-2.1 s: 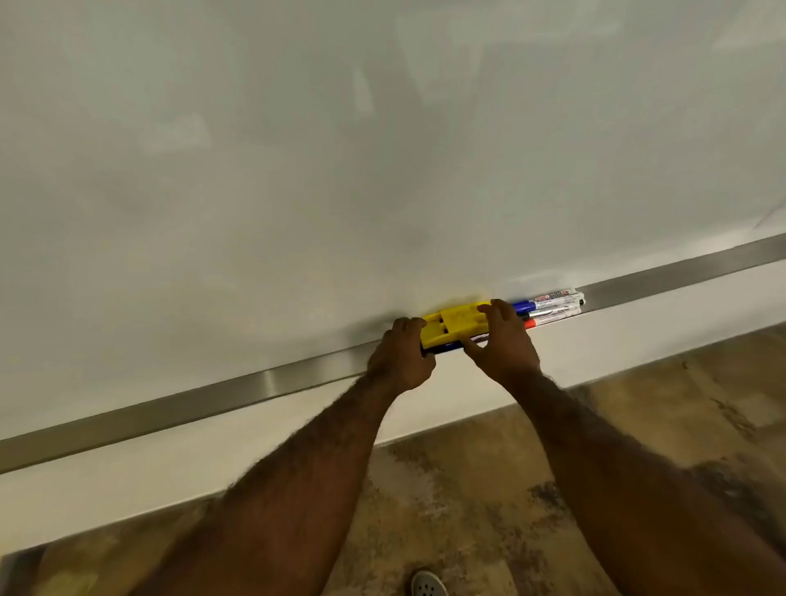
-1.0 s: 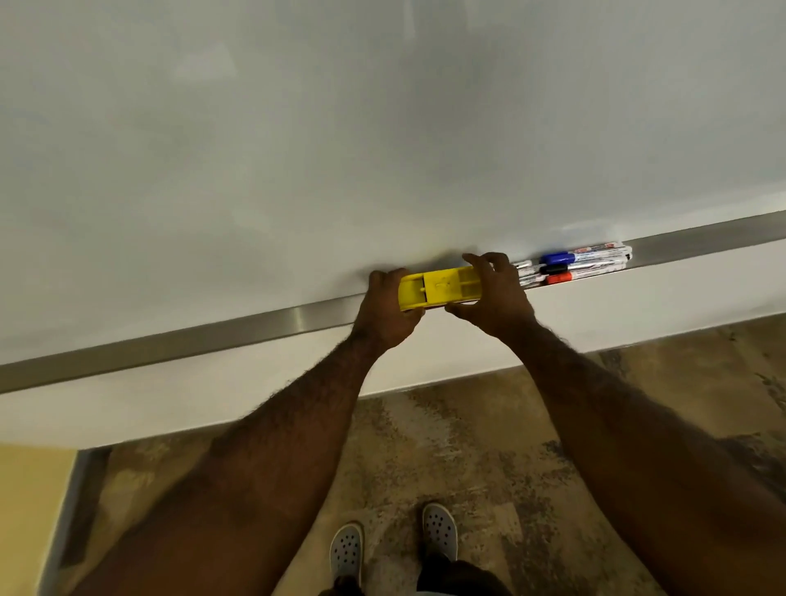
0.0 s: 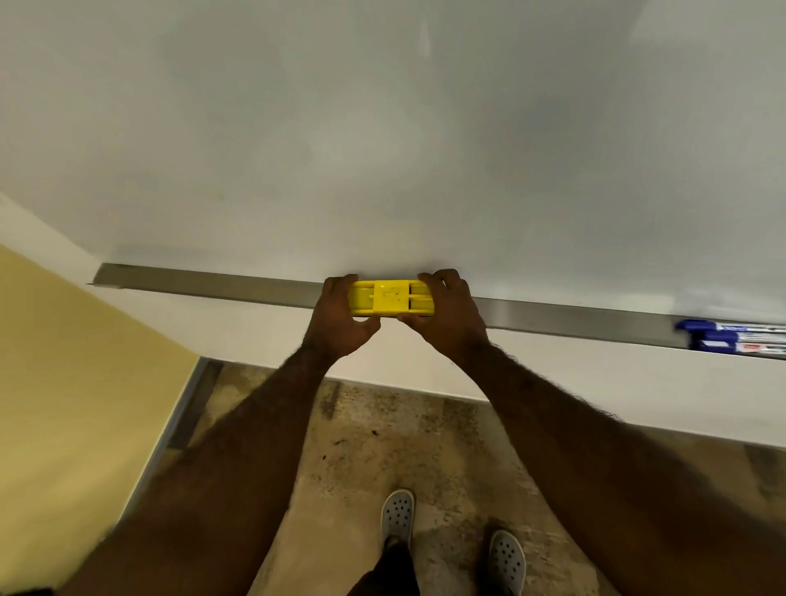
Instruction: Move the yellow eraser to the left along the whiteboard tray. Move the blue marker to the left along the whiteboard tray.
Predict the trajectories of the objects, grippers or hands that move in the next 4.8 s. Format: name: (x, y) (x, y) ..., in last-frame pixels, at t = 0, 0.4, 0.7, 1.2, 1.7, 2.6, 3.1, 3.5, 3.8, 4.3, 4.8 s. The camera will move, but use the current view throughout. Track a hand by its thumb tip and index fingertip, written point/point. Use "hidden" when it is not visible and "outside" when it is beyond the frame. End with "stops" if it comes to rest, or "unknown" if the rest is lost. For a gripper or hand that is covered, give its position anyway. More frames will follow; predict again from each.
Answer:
yellow eraser: (391, 296) (363, 294) (369, 297) (377, 298) (359, 299) stops
blue-capped marker: (733, 327) (733, 327) (733, 327) (733, 327) (733, 327) (733, 327) (728, 326) (690, 324) (666, 324) (704, 302) (565, 303)
blue marker with white clip: (747, 348) (747, 348) (747, 348) (747, 348) (747, 348) (747, 348) (747, 348) (710, 345) (704, 343) (712, 338) (663, 289)
left hand: (376, 322)/(355, 280) (343, 312)/(322, 276) (346, 310)/(329, 279) (353, 317)/(340, 291) (448, 307)/(451, 290) (683, 324)/(686, 320) (685, 329)/(677, 326) (641, 336)/(640, 336) (632, 336)/(628, 335) (679, 307)/(680, 295) (544, 307)/(546, 288)
right hand: (400, 317)/(422, 278) (367, 310)/(393, 279) (380, 313)/(400, 289) (394, 316)/(405, 286) (480, 302)/(480, 289) (730, 364)/(732, 339) (731, 355)/(721, 335) (714, 351)/(708, 337) (705, 352)/(702, 336) (697, 347)/(692, 331) (654, 305)/(648, 283)

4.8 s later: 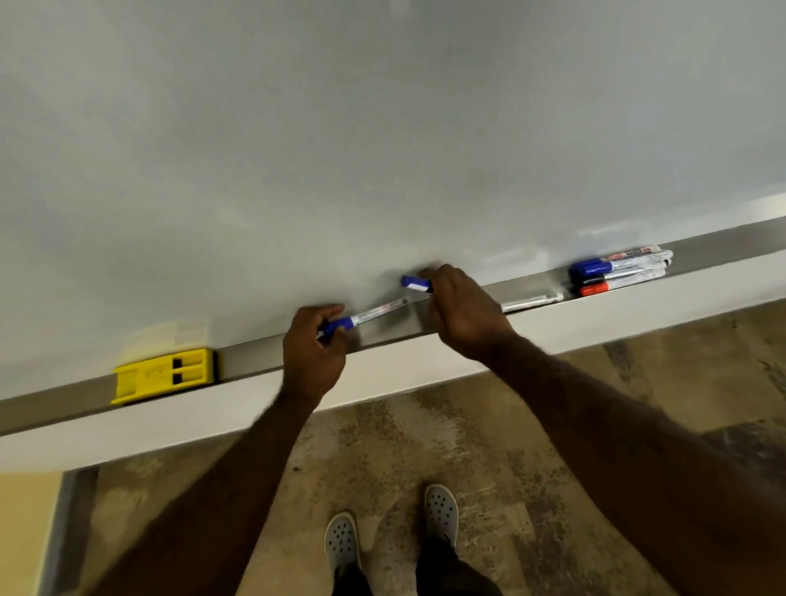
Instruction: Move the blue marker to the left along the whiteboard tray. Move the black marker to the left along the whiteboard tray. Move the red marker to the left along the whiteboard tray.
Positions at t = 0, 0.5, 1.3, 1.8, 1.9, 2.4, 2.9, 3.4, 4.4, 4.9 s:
blue-capped marker: (365, 316) (307, 357) (298, 358) (314, 354) stops
blue marker with white clip: (424, 285) (308, 337) (320, 342) stops
blue-capped marker: (518, 305) (518, 305) (519, 303) (552, 295) (560, 295) (601, 319) (632, 284) (508, 274) (410, 315) (410, 315)
black-capped white marker: (623, 273) (623, 273) (623, 273) (623, 273) (623, 273) (623, 273) (608, 273) (441, 298) (426, 328) (403, 333)
left hand: (343, 328)/(339, 308) (270, 370)/(284, 355) (325, 352)/(328, 340) (538, 279)/(544, 264) (550, 271)/(555, 255) (598, 281)/(591, 265) (583, 280)/(585, 264) (417, 310)/(417, 299) (403, 327)/(406, 321) (563, 298)/(561, 278)
right hand: (433, 297)/(425, 275) (333, 331)/(326, 324) (452, 315)/(443, 306) (521, 328)/(520, 308) (524, 321)/(521, 301) (617, 337)/(614, 306) (626, 296)/(645, 276) (518, 290)/(516, 268) (485, 314)/(471, 303) (622, 297)/(610, 270)

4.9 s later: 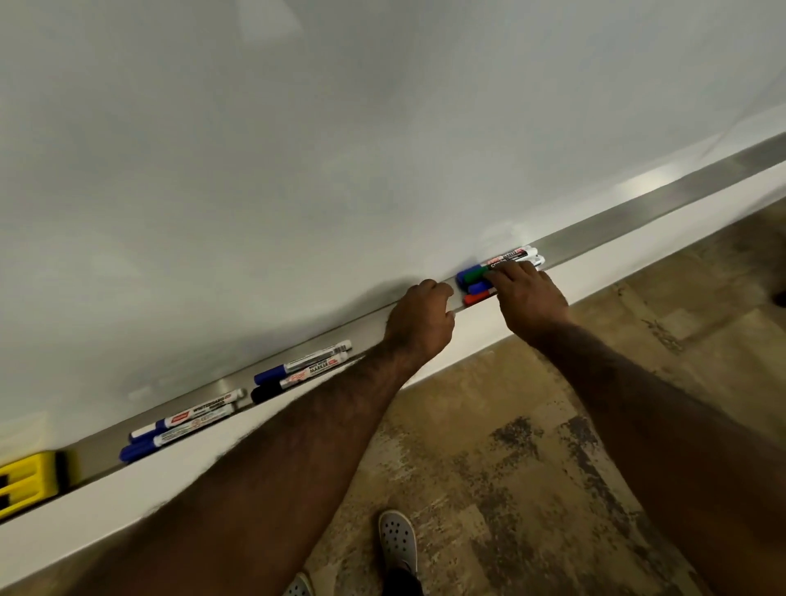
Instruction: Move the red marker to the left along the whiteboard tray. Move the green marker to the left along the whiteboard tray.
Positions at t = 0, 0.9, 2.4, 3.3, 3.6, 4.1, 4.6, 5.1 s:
red-capped marker: (483, 295) (475, 294) (195, 399) (179, 408) stops
blue-capped marker: (484, 285) (488, 274) (285, 368) stops
green-capped marker: (497, 264) (497, 264) (497, 264) (497, 264) (497, 264) (501, 272) (491, 277) (429, 317)
black marker: hidden hidden (497, 286) (497, 286) (497, 286) (507, 283) (505, 279) (439, 278)
left hand: (451, 312)/(448, 292) (460, 309)/(451, 306) (184, 416)/(172, 404) (463, 292)/(469, 277) (481, 289)/(482, 279) (479, 290)/(470, 279) (456, 293)/(455, 286) (402, 332)/(408, 320)
right hand: (506, 300)/(492, 276) (495, 283)/(487, 266) (313, 358)/(323, 339) (512, 299)/(500, 274) (515, 295)/(502, 273) (482, 291)/(516, 263) (484, 289)/(526, 258) (416, 284)/(456, 271)

